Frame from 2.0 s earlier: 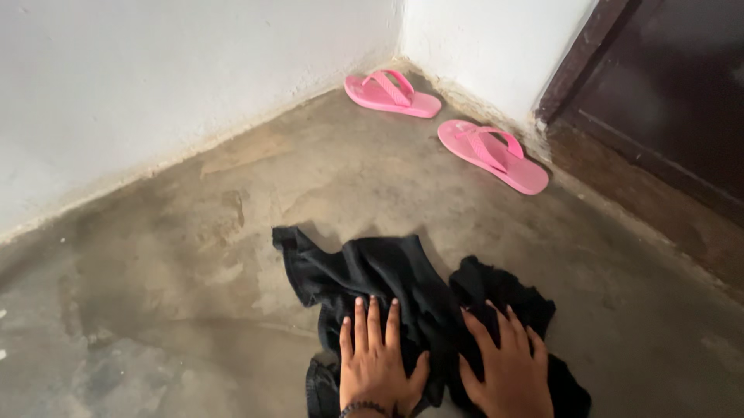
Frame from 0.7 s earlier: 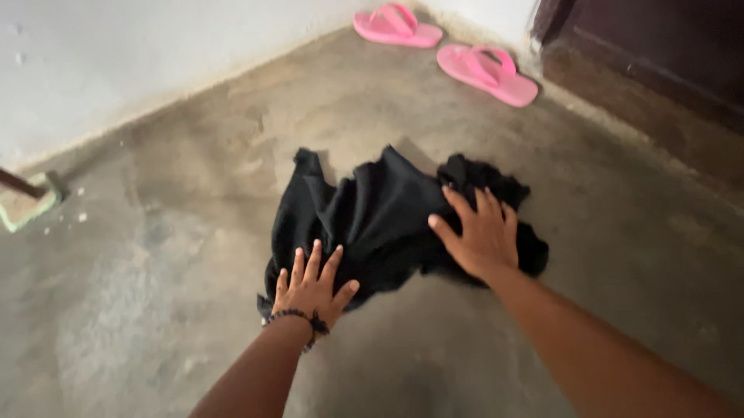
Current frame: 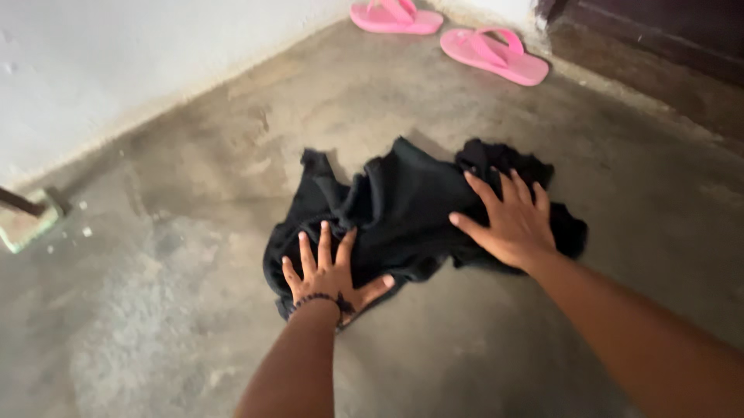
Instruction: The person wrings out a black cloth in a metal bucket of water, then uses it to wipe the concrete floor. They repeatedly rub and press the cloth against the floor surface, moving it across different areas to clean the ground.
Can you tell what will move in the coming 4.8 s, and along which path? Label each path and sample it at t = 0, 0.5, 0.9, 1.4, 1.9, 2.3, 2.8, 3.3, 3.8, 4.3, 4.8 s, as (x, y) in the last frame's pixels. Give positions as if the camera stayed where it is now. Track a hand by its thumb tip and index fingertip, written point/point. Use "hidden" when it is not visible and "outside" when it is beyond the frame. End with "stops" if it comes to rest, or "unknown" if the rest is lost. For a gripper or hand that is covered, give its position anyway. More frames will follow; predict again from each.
black cloth: (413, 218) (459, 260) (521, 290) (495, 293) (377, 317) (366, 297) (368, 247) (365, 211) (358, 181) (352, 147) (351, 144)
left hand: (395, 284)/(350, 231) (435, 308)/(394, 253) (487, 290)/(453, 245) (439, 308)/(402, 258) (315, 341)/(263, 306) (308, 300)/(258, 275) (311, 237)/(271, 213) (312, 206)/(278, 179) (311, 170)/(283, 144) (308, 145)/(281, 125) (305, 141)/(278, 121)
right hand: (454, 218)/(470, 171) (521, 277)/(535, 228) (592, 293)/(610, 248) (550, 283)/(578, 227) (424, 303)/(424, 241) (411, 271)/(409, 217) (405, 221)/(407, 173) (405, 196)/(406, 151) (399, 163)/(400, 126) (385, 121)/(383, 91) (379, 121)/(379, 85)

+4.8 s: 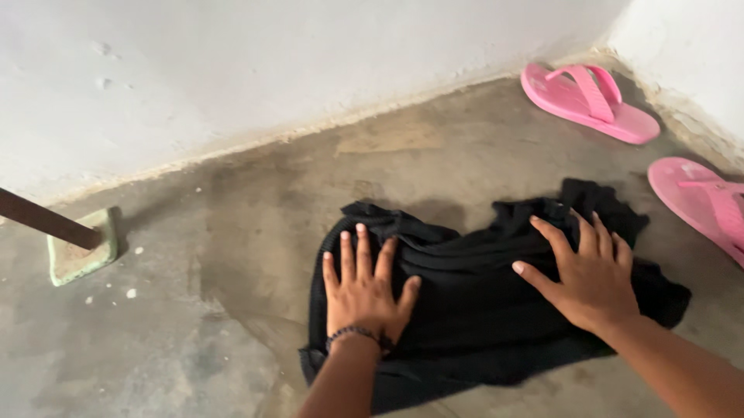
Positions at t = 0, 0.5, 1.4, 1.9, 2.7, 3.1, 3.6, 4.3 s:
black cloth: (474, 296) (399, 270) (233, 224) (230, 217) (223, 277) (211, 353) outside (164, 364)
left hand: (416, 279)/(388, 230) (347, 247)/(314, 213) (181, 201)/(147, 181) (186, 196)/(155, 174) (200, 287)/(171, 251) (191, 370)/(155, 330) outside (120, 347)/(62, 327)
right hand: (521, 267)/(537, 216) (434, 247)/(445, 197) (220, 189)/(240, 146) (231, 198)/(242, 157) (233, 276)/(232, 231) (211, 369)/(194, 317) outside/(166, 412) (152, 360)/(142, 307)

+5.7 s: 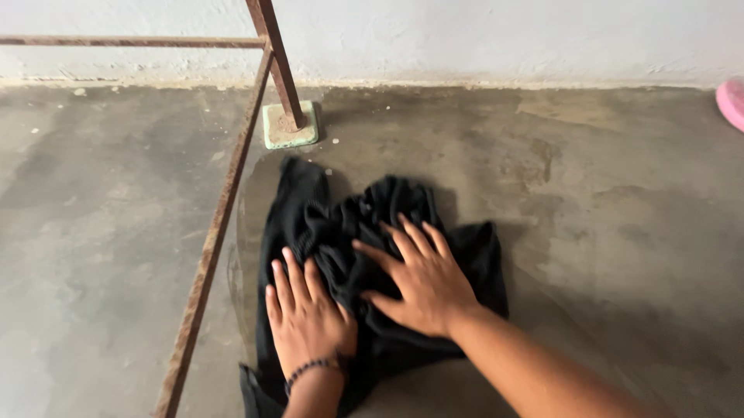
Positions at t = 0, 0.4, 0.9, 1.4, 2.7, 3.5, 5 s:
black cloth: (358, 284) (395, 347) (402, 353) (402, 361) outside outside outside
left hand: (336, 297)/(304, 257) (370, 375)/(335, 322) (385, 373)/(343, 324) (375, 372)/(346, 321) outside/(322, 405) outside outside
right hand: (366, 299)/(358, 239) (406, 388)/(401, 318) (414, 395)/(408, 320) (415, 396)/(413, 321) outside/(417, 352) outside outside

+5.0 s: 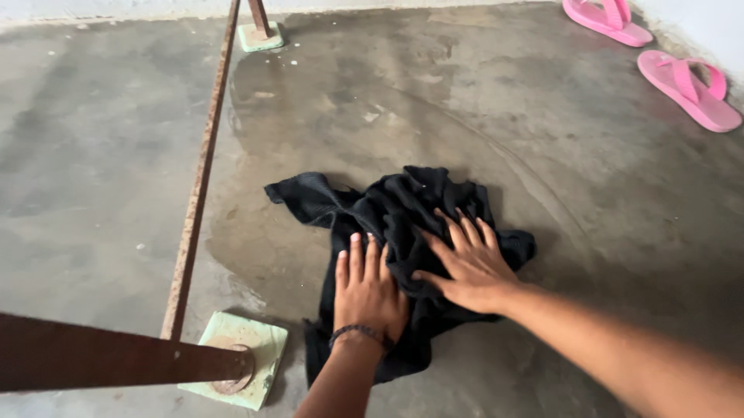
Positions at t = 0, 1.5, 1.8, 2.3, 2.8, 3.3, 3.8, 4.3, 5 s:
black cloth: (402, 255) (428, 288) (419, 290) (414, 302) (419, 313) outside (470, 363) (378, 309) outside
left hand: (402, 286)/(380, 240) (407, 317)/(400, 271) (397, 309)/(389, 266) (395, 312)/(387, 269) (403, 318)/(391, 274) outside/(580, 396) (425, 324)/(424, 289) (359, 289)/(348, 250) outside/(429, 412)
right hand: (417, 276)/(420, 222) (458, 305)/(459, 253) (443, 301)/(452, 249) (473, 324)/(459, 259) (440, 318)/(469, 278) outside (493, 387)/(559, 349) (375, 352)/(409, 300) outside

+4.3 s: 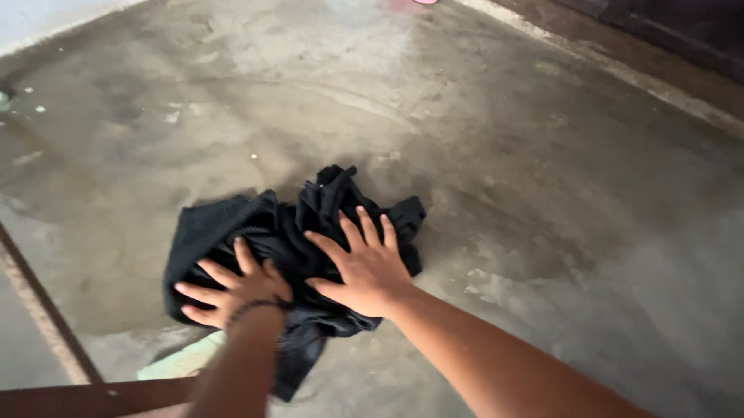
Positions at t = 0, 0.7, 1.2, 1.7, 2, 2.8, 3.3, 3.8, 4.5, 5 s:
black cloth: (295, 261) (414, 303) (381, 334) (440, 310) (600, 306) (692, 330) (422, 320) (411, 336) (607, 314) (606, 309)
left hand: (271, 263)/(238, 241) (417, 332)/(378, 291) (328, 353)/(283, 321) (402, 305)/(366, 282) (587, 309)/(556, 265) (651, 312)/(638, 265) (371, 327)/(347, 283) (363, 326)/(325, 289) (571, 293)/(540, 252) (576, 290)/(544, 245)
right hand: (313, 285)/(311, 231) (443, 323)/(445, 268) (418, 372)/(418, 298) (481, 323)/(476, 274) (639, 304)/(643, 264) (725, 347)/outside (459, 350)/(471, 279) (449, 355)/(449, 289) (641, 324)/(664, 282) (635, 331)/(658, 292)

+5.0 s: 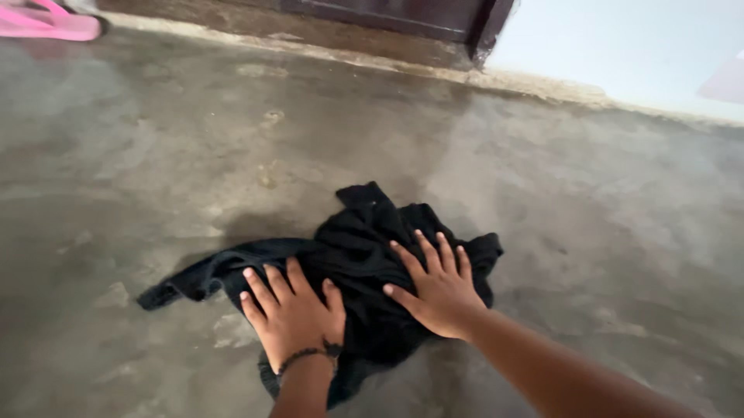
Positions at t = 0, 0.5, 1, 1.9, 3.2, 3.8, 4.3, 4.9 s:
black cloth: (360, 283) (382, 293) (522, 309) (505, 372) outside outside outside outside
left hand: (328, 282)/(285, 257) (338, 289)/(293, 264) (488, 307)/(450, 273) outside/(428, 379) outside outside outside outside
right hand: (388, 289)/(395, 243) (430, 306)/(430, 260) (568, 314)/(564, 273) (541, 368)/(548, 302) outside outside/(526, 382) outside/(523, 377) outside/(519, 370)

